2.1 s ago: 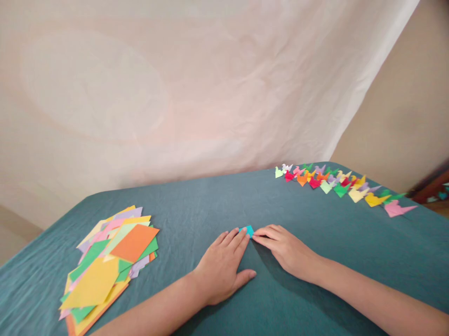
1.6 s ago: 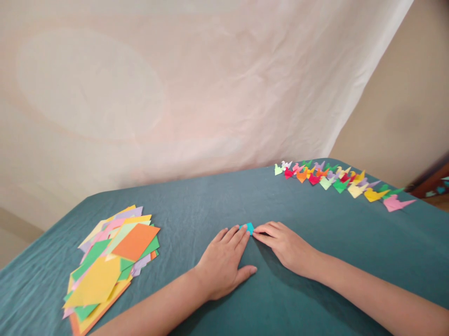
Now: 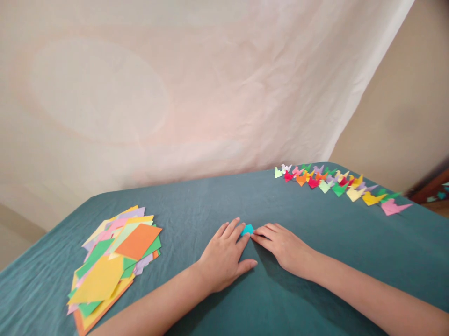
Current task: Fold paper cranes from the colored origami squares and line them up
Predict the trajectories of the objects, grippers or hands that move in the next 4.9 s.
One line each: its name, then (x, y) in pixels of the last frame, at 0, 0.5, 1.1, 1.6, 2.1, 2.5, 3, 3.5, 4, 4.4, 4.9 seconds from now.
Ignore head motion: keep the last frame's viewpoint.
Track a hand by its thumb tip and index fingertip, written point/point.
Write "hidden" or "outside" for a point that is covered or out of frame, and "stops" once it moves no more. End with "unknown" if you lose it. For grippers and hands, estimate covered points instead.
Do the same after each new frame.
turquoise folded origami paper: (248, 230) (247, 231) (247, 231) (248, 231) (247, 231) (251, 238) (248, 232) (247, 234) stops
left hand: (257, 263)/(253, 236) (252, 259)/(250, 237) (249, 254)/(245, 239) (246, 248)/(246, 240) (246, 247)/(246, 238) (244, 247)/(248, 236) (248, 251)/(248, 236) (242, 241)/(246, 237) (244, 246)/(251, 240) (241, 240)/(249, 233) (237, 241)/(248, 228)
right hand: (264, 247)/(251, 239) (264, 246)/(253, 241) (263, 243)/(254, 241) (265, 230)/(251, 225) (250, 231)/(246, 226) (250, 231)/(251, 231) (254, 230)/(252, 229) (255, 245)/(246, 240) (254, 241)/(247, 242) (253, 243)/(248, 243) (254, 237)/(255, 243)

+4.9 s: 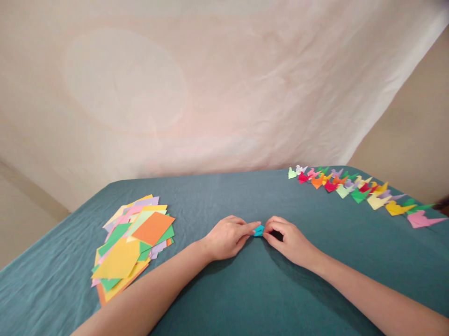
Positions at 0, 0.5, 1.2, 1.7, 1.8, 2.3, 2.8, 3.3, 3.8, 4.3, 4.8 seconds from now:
left hand: (250, 236)/(262, 225) (251, 242)/(263, 234) (255, 250)/(259, 238) (265, 264)/(260, 239) (265, 263)/(261, 239) (264, 261)/(260, 236) (265, 263)/(262, 237) (265, 262)/(263, 237) (265, 263)/(263, 237) (265, 264)/(263, 238) (261, 261)/(262, 238)
right hand: (267, 234)/(267, 240) (266, 232)/(267, 237) (264, 230)/(267, 236) (264, 230)/(266, 235) (264, 230)/(266, 235) (264, 230)/(266, 235) (265, 230)/(266, 235) (264, 230)/(266, 233) (272, 229)/(265, 230) (273, 243)/(261, 239) (275, 242)/(262, 237)

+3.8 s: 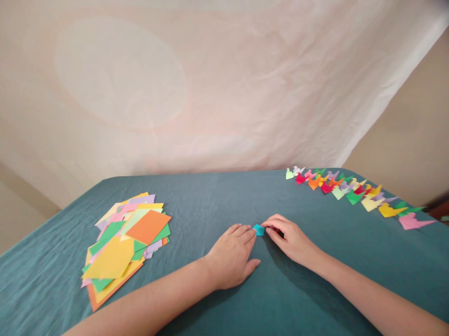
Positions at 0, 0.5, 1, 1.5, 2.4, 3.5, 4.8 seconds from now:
left hand: (263, 263)/(260, 238) (262, 264)/(260, 239) (258, 262)/(259, 238) (258, 262)/(259, 238) (259, 262)/(255, 234) (248, 246)/(255, 239) (250, 251)/(254, 248)
right hand: (270, 229)/(262, 231) (270, 243)/(258, 239) (272, 242)/(259, 237) (272, 243)/(260, 237) (271, 243)/(261, 238) (271, 241)/(261, 239) (273, 238)/(258, 236)

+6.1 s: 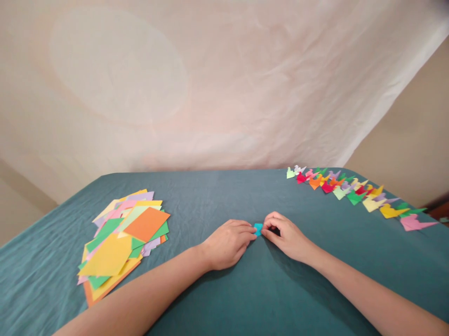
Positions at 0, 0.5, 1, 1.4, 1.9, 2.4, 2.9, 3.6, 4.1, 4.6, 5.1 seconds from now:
right hand: (264, 231)/(265, 235) (263, 229)/(265, 234) (264, 228)/(265, 233) (264, 228)/(265, 233) (262, 223)/(264, 228) (263, 223)/(264, 227) (262, 223)/(264, 228) (263, 224)/(263, 224) (263, 223)/(266, 218) stops

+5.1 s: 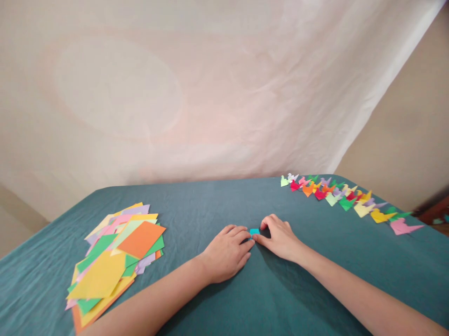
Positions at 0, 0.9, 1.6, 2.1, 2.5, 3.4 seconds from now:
left hand: (253, 256)/(257, 245) (251, 256)/(258, 245) (252, 256)/(257, 244) (253, 257)/(259, 243) (251, 258)/(255, 247) (246, 257)/(249, 255)
right hand: (256, 234)/(263, 230) (260, 234)/(265, 229) (264, 238)/(253, 240) stops

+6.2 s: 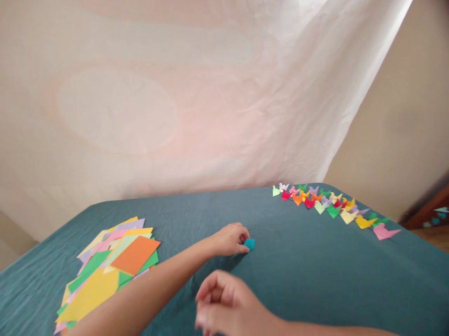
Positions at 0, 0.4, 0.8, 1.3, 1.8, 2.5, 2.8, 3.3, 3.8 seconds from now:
turquoise folded origami paper: (249, 245) (247, 235) (246, 237) (248, 235) (247, 236) (243, 235) (242, 240) (242, 239) (245, 233)
left hand: (247, 250)/(249, 243) (247, 236)/(248, 235) (246, 237)/(246, 237) (246, 239)/(247, 238) (245, 235)/(245, 238) (242, 231)/(241, 234) (244, 233)/(243, 231) (242, 235)/(243, 230) (242, 233)/(239, 222)
right hand: (206, 288)/(209, 280) (251, 225)/(248, 224) (246, 235)/(244, 232) (246, 238)/(245, 233) (249, 239)/(245, 234) (248, 235)/(248, 235) (246, 237)/(246, 239) (246, 236)/(247, 238) (250, 231)/(249, 229)

